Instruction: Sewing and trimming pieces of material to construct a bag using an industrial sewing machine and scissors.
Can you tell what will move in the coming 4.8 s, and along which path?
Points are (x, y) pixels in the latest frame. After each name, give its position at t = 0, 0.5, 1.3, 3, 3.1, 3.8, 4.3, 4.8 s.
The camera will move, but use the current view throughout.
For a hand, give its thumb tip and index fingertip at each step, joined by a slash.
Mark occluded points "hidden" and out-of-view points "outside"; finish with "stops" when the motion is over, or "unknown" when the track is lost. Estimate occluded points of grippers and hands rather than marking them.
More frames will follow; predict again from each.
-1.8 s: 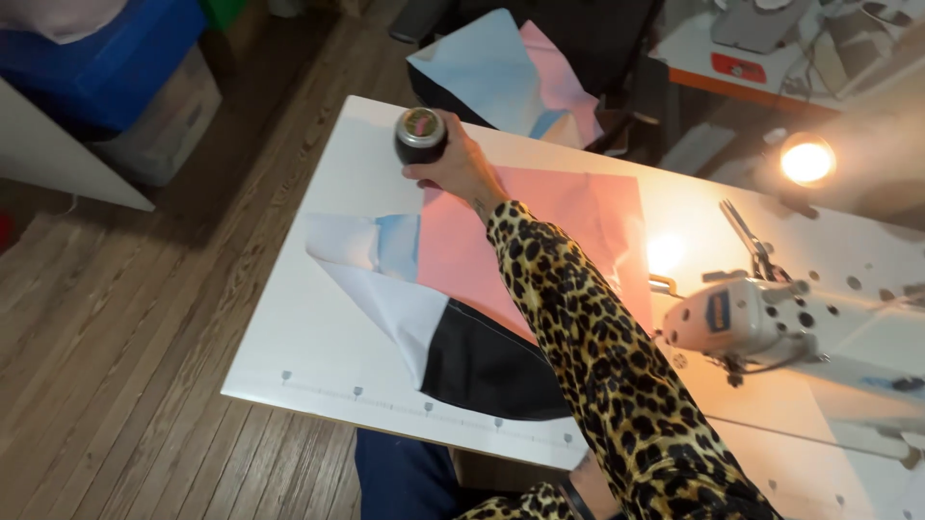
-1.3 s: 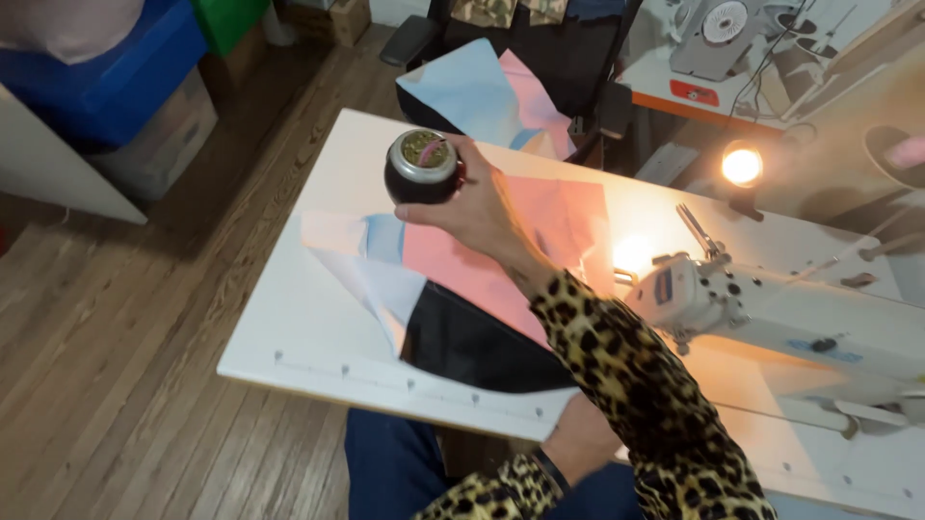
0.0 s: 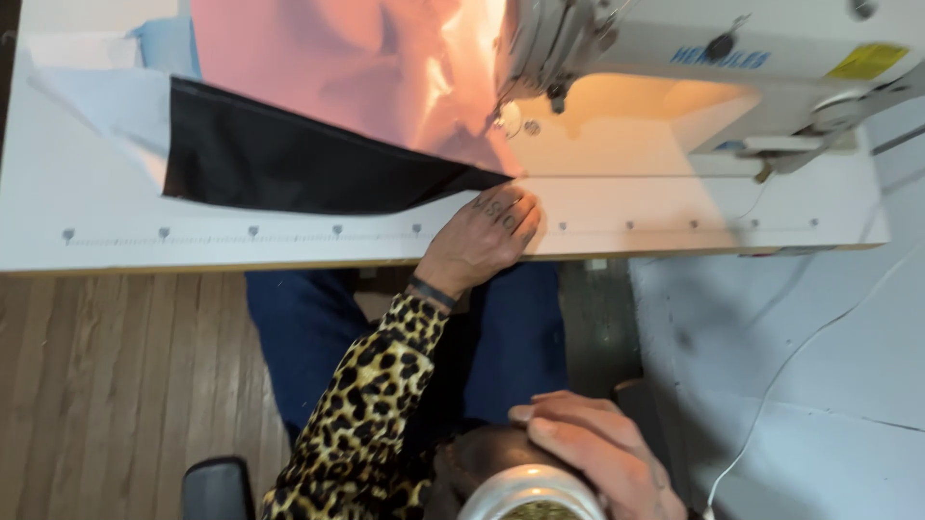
dark mate cup with metal rim and pink straw: (513, 480) (502, 473) (521, 445) outside outside hidden hidden hidden
left hand: (519, 236)/(530, 212) (526, 229)/(531, 210) (527, 226)/(532, 206) outside outside unknown
right hand: (522, 481)/(556, 418) (527, 478)/(541, 417) (591, 432)/(587, 400) unknown

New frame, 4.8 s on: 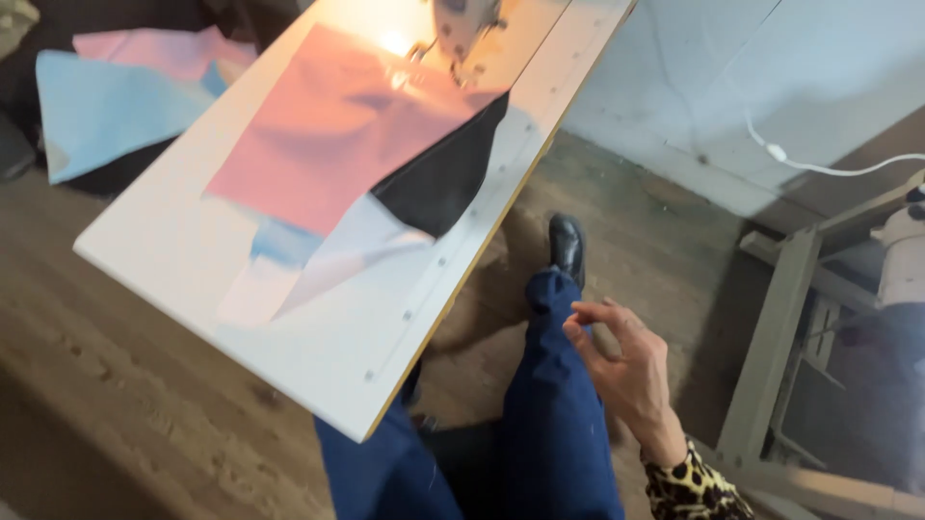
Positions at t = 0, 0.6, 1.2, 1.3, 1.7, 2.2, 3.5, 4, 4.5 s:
pink, black, white and blue fabric bag piece: (347, 159) (347, 159) (403, 131) (404, 127) (410, 105) (406, 125) (421, 127) (411, 145) (408, 130)
left hand: (262, 512)/(264, 481) (565, 206)/(570, 179) (486, 190)/(479, 176) (496, 197)/(485, 176) (516, 193)/(507, 169) (586, 119)/(575, 89) (577, 90)/(570, 81) (580, 107)/(567, 86) (578, 110)/(560, 87)
right hand: (570, 323)/(578, 302) (591, 205)/(595, 192) (603, 96)/(597, 86) (595, 93)/(588, 80) (585, 83)/(579, 79) (586, 96)/(570, 84) (585, 79)/(583, 63) (585, 83)/(574, 72) (590, 91)/(577, 70)

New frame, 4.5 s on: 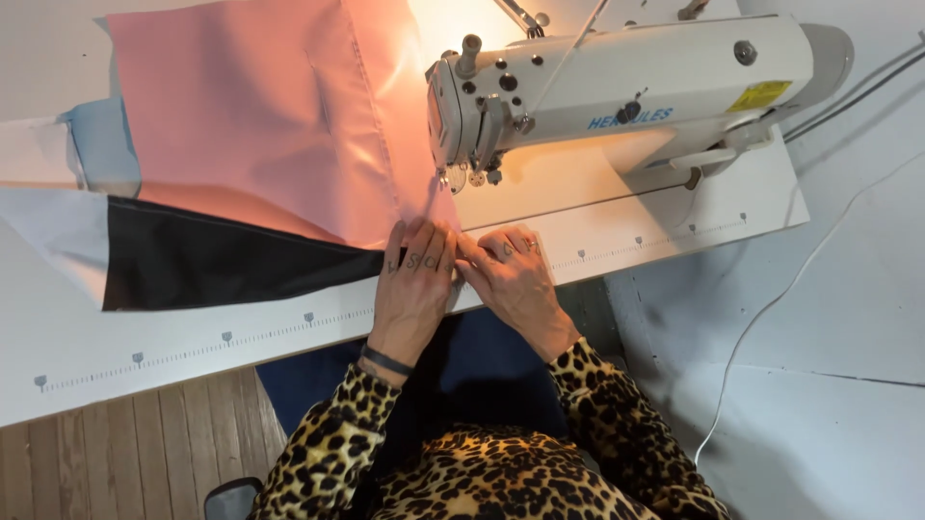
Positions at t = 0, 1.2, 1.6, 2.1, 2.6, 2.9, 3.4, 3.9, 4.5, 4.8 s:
pink, black, white and blue fabric bag piece: (253, 159) (247, 180) (247, 184) (250, 180) (243, 167) (250, 166) (248, 169) (240, 153) (245, 133) (240, 121)
left hand: (449, 270)/(446, 235) (437, 266)/(443, 246) (443, 267)/(446, 247) (443, 261)/(445, 244) (441, 259)/(445, 241) (439, 259)/(444, 239) (437, 249)/(443, 232) (444, 235)/(445, 222) (433, 207)/(445, 191) (430, 198)/(444, 188)
right hand: (463, 265)/(458, 237) (466, 270)/(456, 250) (465, 267)/(456, 243) (466, 266)/(456, 243) (463, 262)/(455, 238) (464, 261)/(454, 236) (465, 257)/(457, 233) (456, 245)/(452, 217) (462, 224)/(453, 191) (548, 225)/(573, 188)

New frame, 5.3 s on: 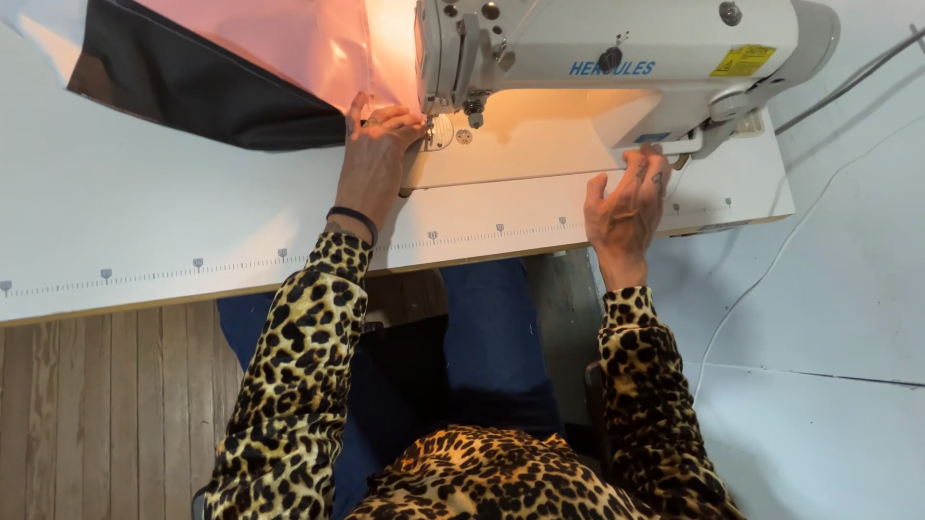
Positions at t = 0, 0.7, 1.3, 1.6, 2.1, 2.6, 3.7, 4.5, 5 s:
pink, black, white and blue fabric bag piece: (224, 58) (241, 63) (224, 42) (233, 54) (207, 150) (208, 143) outside outside outside
left hand: (409, 140)/(426, 132) (411, 145)/(425, 137) (415, 167)/(422, 140) (423, 162)/(432, 132) (431, 163)/(429, 132) (429, 167)/(427, 137) (175, 260)/(190, 225) (163, 215)/(165, 199) (144, 234)/(139, 205)
right hand: (603, 177)/(628, 154) (601, 174)/(620, 150) (594, 186)/(619, 155) (600, 171)/(627, 145) (877, 16)/(848, 25) outside/(784, 11) unknown

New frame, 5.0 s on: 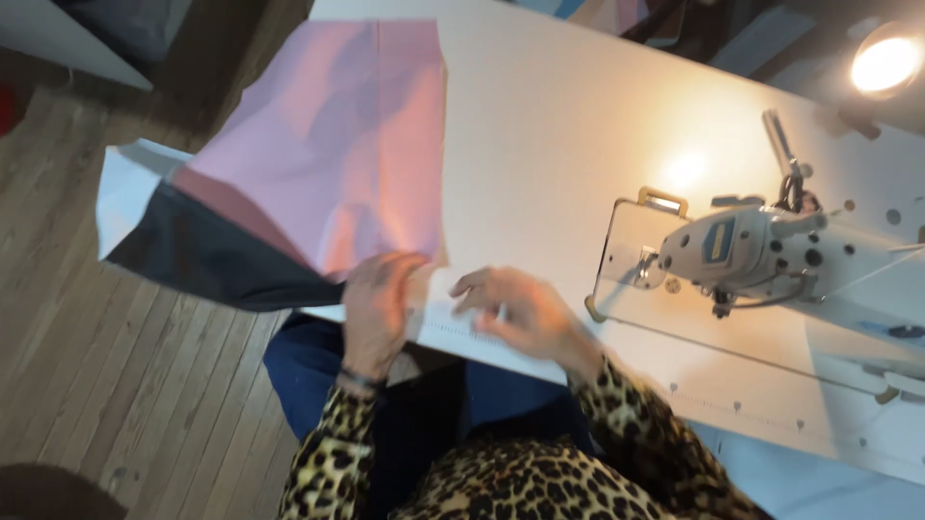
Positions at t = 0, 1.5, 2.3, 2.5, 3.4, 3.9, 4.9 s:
pink, black, white and blue fabric bag piece: (311, 173) (464, 273) (381, 325) (370, 333) (360, 326) (372, 322) (397, 226)
left hand: (404, 290)/(415, 267) (429, 90)/(418, 80) (286, 150)/(295, 117) (287, 154)/(295, 128) (256, 150)/(247, 142) (272, 135)/(267, 137) (366, 160)/(358, 93)
right hand: (474, 319)/(469, 313) (491, 212)/(509, 179) (336, 160)/(332, 132) (333, 156)/(325, 136) (333, 177)/(286, 167) (345, 167)/(305, 167) (467, 144)/(467, 149)

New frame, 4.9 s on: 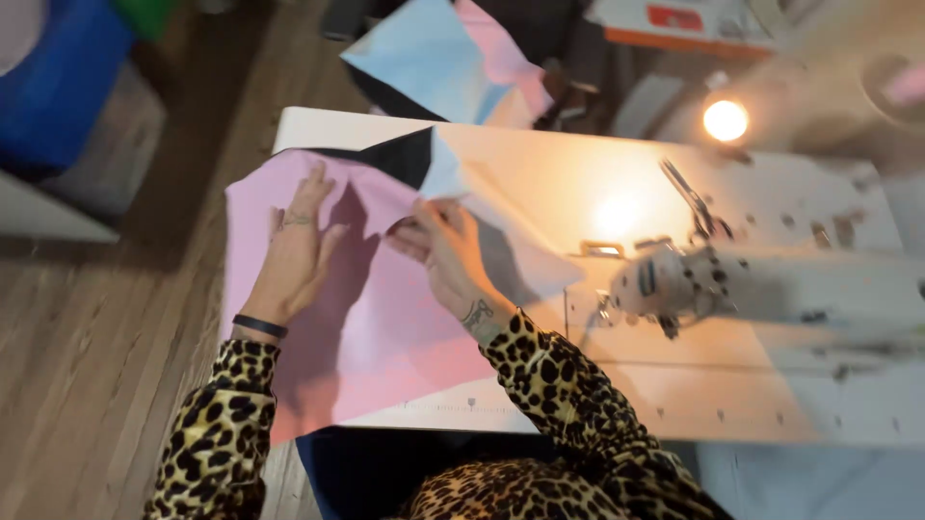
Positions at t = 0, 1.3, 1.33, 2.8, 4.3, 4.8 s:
pink, black, white and blue fabric bag piece: (376, 282) (324, 274) (324, 271) (412, 254) (343, 286) (342, 288)
black-handled metal scissors: (695, 207) (695, 207) (695, 207) (695, 207) (702, 453) (538, 396)
left hand: (342, 230)/(329, 178) (510, 323)/(497, 297) (509, 320)/(497, 294) (482, 300)/(482, 293) (505, 298)/(501, 293) (508, 297)/(504, 296)
right hand: (425, 205)/(426, 209) (510, 314)/(507, 312) (512, 317)/(508, 312) (715, 416)/(714, 403) (701, 475)/(695, 480) (524, 418)/(517, 437)

